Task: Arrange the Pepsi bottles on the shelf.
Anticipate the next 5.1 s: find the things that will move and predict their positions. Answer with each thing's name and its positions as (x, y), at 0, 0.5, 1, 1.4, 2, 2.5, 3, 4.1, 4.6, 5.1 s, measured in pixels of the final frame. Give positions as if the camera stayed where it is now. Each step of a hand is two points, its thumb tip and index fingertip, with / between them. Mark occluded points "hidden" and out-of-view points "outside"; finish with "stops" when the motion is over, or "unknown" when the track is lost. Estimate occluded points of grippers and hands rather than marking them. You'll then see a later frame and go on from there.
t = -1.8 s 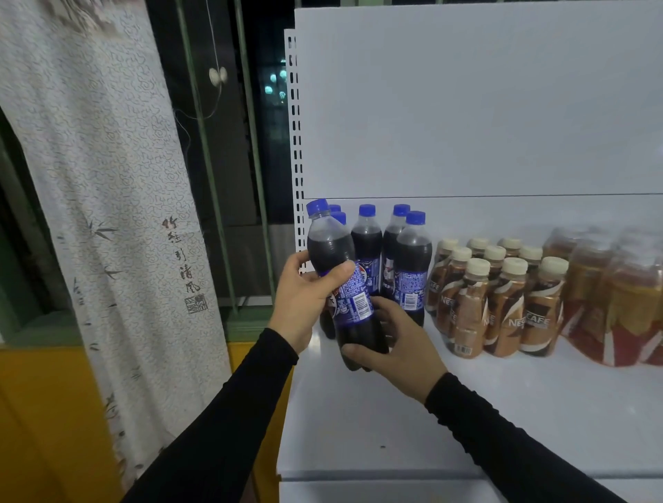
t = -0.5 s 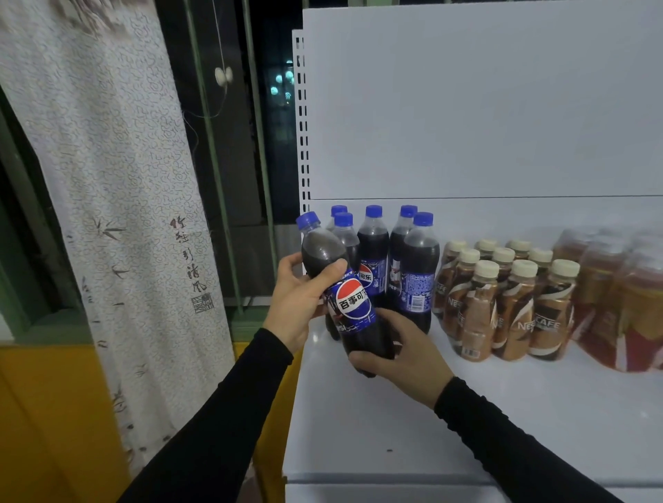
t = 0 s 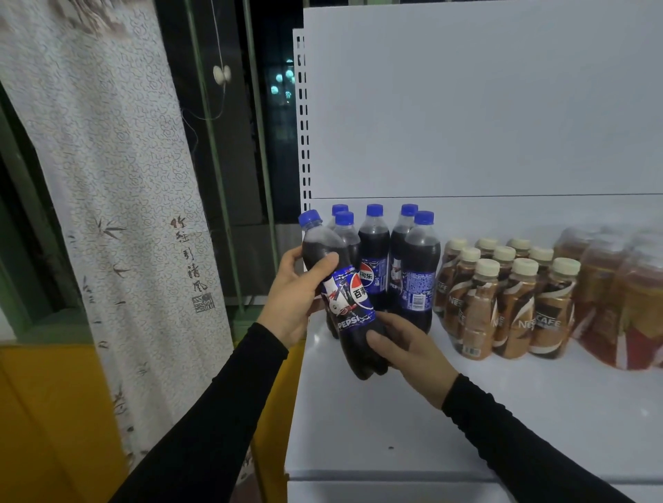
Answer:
Pepsi bottle with blue cap: (343, 295) (340, 292) (340, 294) (339, 292) (339, 293) (342, 287) (303, 284) (328, 289) (365, 297) (387, 296)
left hand: (333, 257)/(319, 249) (328, 251)/(315, 243) (332, 252)/(320, 245) (329, 253)/(309, 248) (334, 256)/(310, 247) (337, 261)/(313, 235) (303, 269)/(288, 260) (330, 266)/(313, 230) (359, 311)/(354, 257) (387, 232)/(378, 217)
right hand: (366, 333)/(365, 313) (362, 342)/(360, 319) (361, 342)/(367, 311) (348, 348)/(360, 313) (341, 355)/(353, 315) (365, 335)/(361, 313) (318, 353)/(334, 284) (334, 348)/(343, 308) (362, 343)/(375, 301) (377, 357)/(383, 316)

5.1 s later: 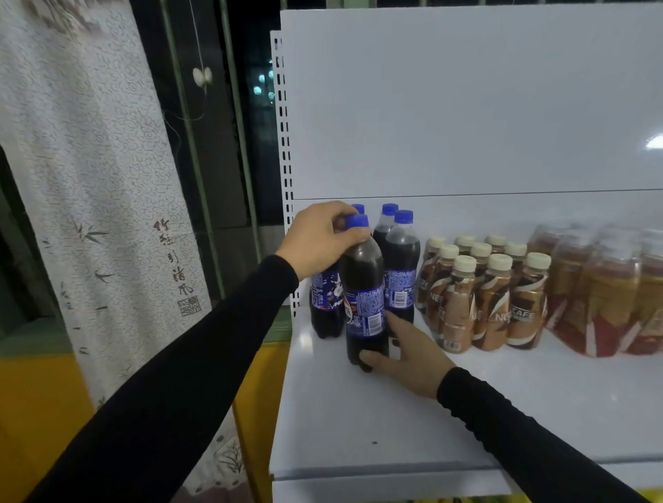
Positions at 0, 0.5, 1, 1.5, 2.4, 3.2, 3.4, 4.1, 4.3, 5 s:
Pepsi bottle with blue cap: (364, 294) (378, 275) (379, 274) (366, 271) stops
Pepsi bottle with blue cap: (400, 273) (400, 273) (400, 273) (402, 274) (382, 285) (346, 302) (342, 296) stops
left hand: (366, 231)/(357, 217) (372, 221)/(362, 212) (369, 219)/(365, 212) (416, 216)/(402, 195) (389, 208)/(380, 203) (341, 282)/(319, 261) (340, 278)/(317, 257) (326, 266)/(307, 253) (323, 259)/(307, 248) (318, 258)/(302, 250)
right hand: (360, 354)/(365, 314) (386, 384)/(392, 345) (386, 385)/(392, 346) (387, 384)/(393, 346) (375, 348)/(395, 310) (346, 362)/(357, 318) (350, 355)/(366, 313) (356, 356)/(363, 314) (358, 343)/(359, 316) (371, 339)/(362, 314)

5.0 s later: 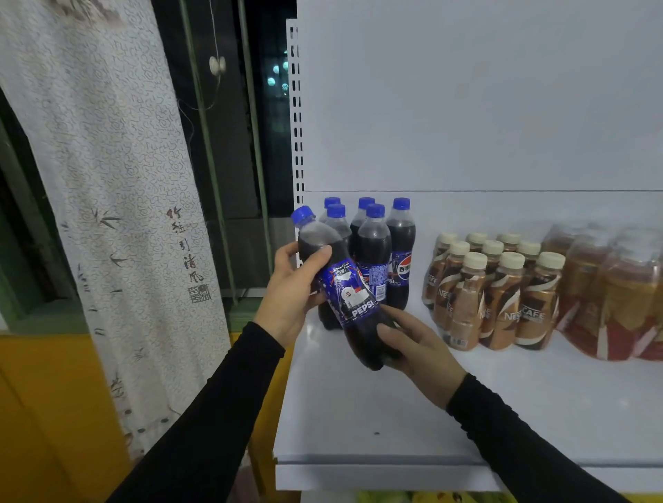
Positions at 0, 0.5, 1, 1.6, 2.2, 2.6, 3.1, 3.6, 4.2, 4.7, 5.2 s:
Pepsi bottle with blue cap: (345, 288) (344, 288) (345, 287) (342, 283) (348, 281) (372, 276) (423, 265) (416, 269) (417, 269) (408, 263) (408, 263)
left hand: (328, 249)/(311, 241) (329, 247)/(312, 238) (330, 239)/(310, 233) (330, 243)/(308, 231) (341, 242)/(316, 225) (357, 195)/(353, 187) (429, 204)/(423, 195) (421, 213)/(412, 209) (421, 208)/(411, 212) (404, 182)/(396, 174) (343, 179)/(337, 169)
right hand: (378, 331)/(370, 307) (364, 334)/(374, 300) (360, 341)/(373, 299) (359, 339)/(369, 298) (360, 340)/(369, 300) (384, 338)/(390, 300) (406, 369)/(417, 332) (398, 383)/(397, 342) (399, 383)/(396, 343) (401, 332)/(402, 298) (393, 226)/(400, 199)

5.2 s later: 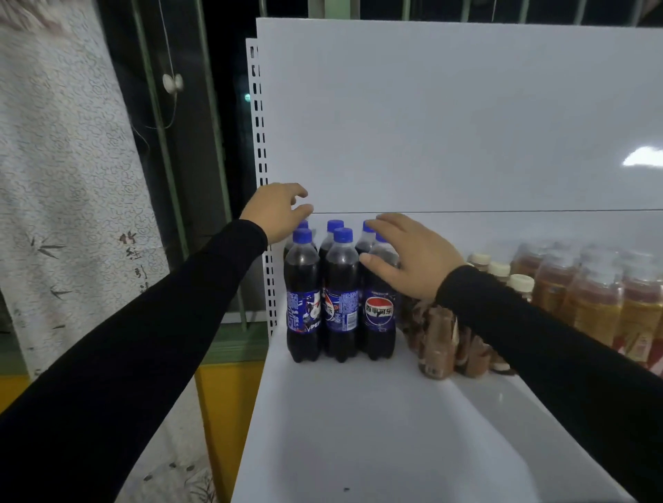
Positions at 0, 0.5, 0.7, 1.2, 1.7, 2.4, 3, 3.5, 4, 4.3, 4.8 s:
Pepsi bottle with blue cap: (291, 254) (291, 255) (289, 254) (259, 224) (257, 254) (290, 328) (288, 318) (293, 312) stops
left hand: (310, 204)/(303, 192) (291, 236)/(299, 223) (296, 232)/(295, 223) (262, 164)/(257, 154) (262, 166)/(254, 156) (282, 261)/(288, 247) (282, 260)/(274, 241) (288, 260)/(269, 241) (285, 263)/(265, 245) (281, 260)/(275, 245) (282, 258)/(272, 246)
right hand: (360, 254)/(368, 224) (336, 243)/(335, 215) (337, 241)/(333, 218) (335, 233)/(338, 208) (252, 277)/(273, 235) (303, 350)/(292, 329) (296, 382)/(301, 332) (300, 372)/(307, 324) (302, 372)/(310, 331) (316, 358)/(318, 327) (318, 357)/(321, 327)

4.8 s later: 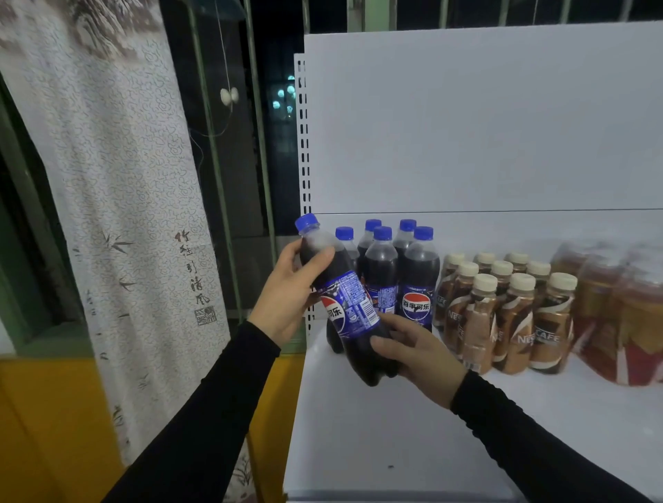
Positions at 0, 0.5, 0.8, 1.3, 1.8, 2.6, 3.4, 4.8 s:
Pepsi bottle with blue cap: (344, 300) (342, 300) (345, 301) (345, 294) (332, 291) (301, 296) (294, 290) (340, 312)
left hand: (329, 252)/(318, 241) (329, 250)/(316, 239) (328, 257)/(313, 241) (327, 254)/(315, 236) (324, 256)/(301, 232) (294, 267)/(285, 268) (300, 274)/(273, 254) (342, 254)/(338, 233)
right hand: (364, 343)/(364, 317) (358, 351)/(362, 316) (368, 346)/(359, 322) (370, 338)/(363, 315) (348, 344)/(348, 309) (296, 339)/(317, 275) (304, 345)/(318, 285) (338, 372)/(343, 322)

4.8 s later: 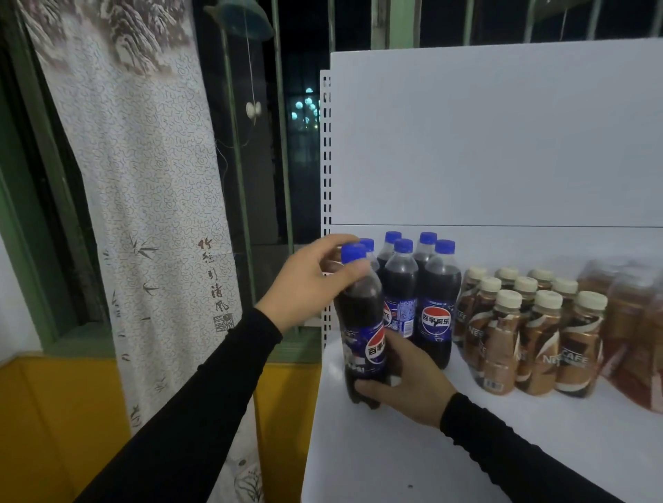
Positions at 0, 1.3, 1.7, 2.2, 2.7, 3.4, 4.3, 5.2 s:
Pepsi bottle with blue cap: (363, 325) (348, 261) (351, 258) (352, 256) (352, 256) (352, 256) hidden hidden
Pepsi bottle with blue cap: (387, 255) (387, 255) (387, 255) (386, 255) (392, 240) (377, 151) (397, 288) (400, 307)
left hand: (365, 266)/(361, 245) (361, 240)/(359, 232) (364, 240)/(365, 232) (398, 241)/(394, 235) (391, 206)/(388, 203) (359, 57)/(353, 59) (379, 241)/(379, 219) (378, 269)/(370, 245)
right hand: (357, 385)/(362, 334) (393, 253)/(395, 230) (390, 255)/(400, 243) (393, 255)/(418, 249) (390, 254)/(405, 243) (388, 204)/(403, 178) (410, 321)/(390, 310) (418, 352)/(400, 335)

